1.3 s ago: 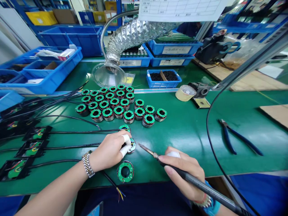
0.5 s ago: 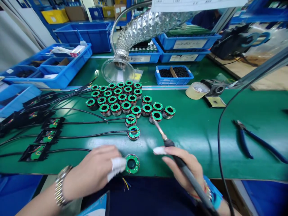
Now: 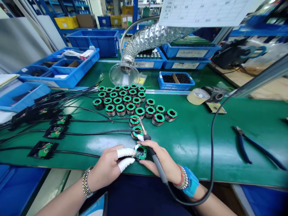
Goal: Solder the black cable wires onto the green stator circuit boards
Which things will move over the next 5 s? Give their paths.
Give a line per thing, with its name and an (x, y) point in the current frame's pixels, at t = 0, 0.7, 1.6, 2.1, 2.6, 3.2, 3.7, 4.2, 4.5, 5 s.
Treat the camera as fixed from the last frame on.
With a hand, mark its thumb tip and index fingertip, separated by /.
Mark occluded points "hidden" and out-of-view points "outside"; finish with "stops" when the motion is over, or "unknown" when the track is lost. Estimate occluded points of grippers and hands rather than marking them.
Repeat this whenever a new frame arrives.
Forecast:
soldering iron: (154, 156) (156, 153) (161, 151) (190, 173) (201, 182) (197, 182) (200, 182) (162, 160) stops
black cable with control box: (74, 152) (70, 156) (63, 158) (78, 152) (81, 148) (81, 148) (81, 147) (79, 149) stops
left hand: (131, 160)/(136, 156) (140, 151)/(143, 155) (140, 156)/(143, 159) (140, 150)/(140, 152) (139, 150)/(140, 154) (139, 149)/(141, 153) (139, 149)/(141, 153) (143, 147)/(140, 152) (141, 143)/(141, 145) (140, 149)/(140, 150)
right hand: (142, 161)/(141, 145) (144, 152)/(144, 142) (146, 154)/(149, 144) (172, 159)/(169, 154) (178, 171)/(169, 165) (175, 171)/(166, 165) (180, 171)/(173, 161) (148, 158)/(147, 146) stops

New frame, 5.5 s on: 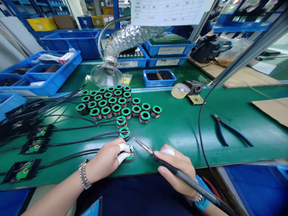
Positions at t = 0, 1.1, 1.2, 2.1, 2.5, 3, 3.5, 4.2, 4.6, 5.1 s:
soldering iron: (177, 173) (178, 176) (177, 175) (144, 153) (156, 155) (174, 175) (172, 175) (176, 174) (215, 108) (211, 94)
black cable with control box: (61, 160) (61, 159) (61, 159) (64, 156) (64, 156) (65, 156) (64, 156) (66, 155) (75, 152) (84, 148)
left hand: (128, 152)/(130, 155) (127, 153)/(129, 156) (127, 153)/(129, 155) (130, 156)/(131, 158) (128, 154)/(130, 158) (129, 154)/(130, 158) (129, 154)/(130, 159) (128, 155)/(129, 160) (127, 152)/(130, 156) (124, 157)/(130, 152)
right hand: (160, 166)/(154, 156) (164, 169)/(154, 166) (164, 169)/(155, 163) (132, 161)/(131, 145) (143, 155)/(141, 150) (166, 175)/(155, 170) (163, 174)/(152, 169) (171, 173)/(158, 169) (199, 104)/(199, 101) (201, 93)/(201, 90)

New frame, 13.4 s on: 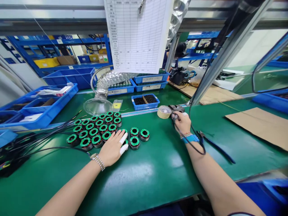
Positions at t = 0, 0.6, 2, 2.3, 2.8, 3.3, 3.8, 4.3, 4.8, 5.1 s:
soldering iron: (176, 114) (166, 130) (124, 175) (121, 179) (115, 159) (122, 155) (125, 152) (125, 152) (124, 154) (124, 155)
green stator board: hidden (103, 188) (112, 201) (113, 204) stops
green stator board: (125, 144) (119, 177) (117, 177) (116, 179) stops
pair of black cables with control boxes: hidden hidden hidden hidden hidden hidden (49, 146) (51, 182) (59, 189) (48, 185)
left hand: (127, 145)/(127, 134) (112, 186)/(105, 162) (112, 212)/(114, 189) outside/(118, 194) (86, 185)/(91, 173) (50, 153)/(54, 147) (46, 143)/(43, 140) (39, 185)/(52, 173) (55, 192)/(65, 182) (98, 169)/(100, 165)
right hand: (174, 115)/(175, 114) (157, 127)/(156, 125) (121, 181)/(116, 168) (120, 185)/(114, 171) (115, 164)/(110, 152) (119, 165)/(118, 150) (121, 159)/(120, 145) (120, 160)/(121, 146) unknown

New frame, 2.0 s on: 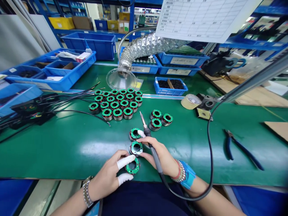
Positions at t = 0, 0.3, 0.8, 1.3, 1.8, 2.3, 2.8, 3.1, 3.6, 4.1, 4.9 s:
soldering iron: (152, 149) (150, 152) (141, 133) (147, 131) (150, 129) (149, 130) (150, 131) (150, 131) (145, 132) (152, 129) (153, 129)
black cable with control box: hidden hidden hidden hidden hidden (77, 137) (82, 135) (80, 134) (78, 126) (88, 130) (89, 130)
pair of black cables with control boxes: hidden hidden hidden hidden (69, 109) (73, 138) (82, 145) (72, 140) stops
left hand: (130, 174)/(135, 158) (131, 178)/(139, 163) (108, 148)/(111, 139) (72, 115)/(75, 110) (67, 104)/(64, 102) (65, 138)/(74, 131) (81, 147)/(89, 141) (117, 138)/(119, 135) (121, 123)/(122, 122) (134, 133)/(135, 133) (134, 132)/(137, 132)
right hand: (141, 153)/(139, 141) (141, 156)/(138, 143) (135, 137)/(133, 126) (139, 140)/(139, 126) (141, 135)/(142, 122) (141, 136)/(142, 123) unknown

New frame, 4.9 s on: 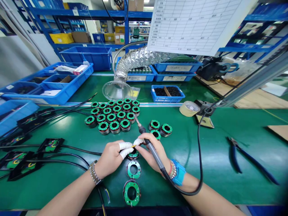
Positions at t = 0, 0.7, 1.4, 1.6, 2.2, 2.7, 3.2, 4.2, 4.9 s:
soldering iron: (151, 147) (184, 164) (182, 162) (182, 162) (182, 165) (182, 164) (187, 163) stops
black cable with control box: (83, 151) (86, 147) (87, 146) (86, 146) (88, 146) (88, 146) (87, 146) (83, 148) (79, 150)
right hand: (137, 147)/(138, 139) (163, 155)/(160, 147) (160, 158)/(158, 156) (160, 158)/(158, 156) (161, 160)/(158, 158) (162, 160)/(158, 157) (166, 157)/(163, 154) stops

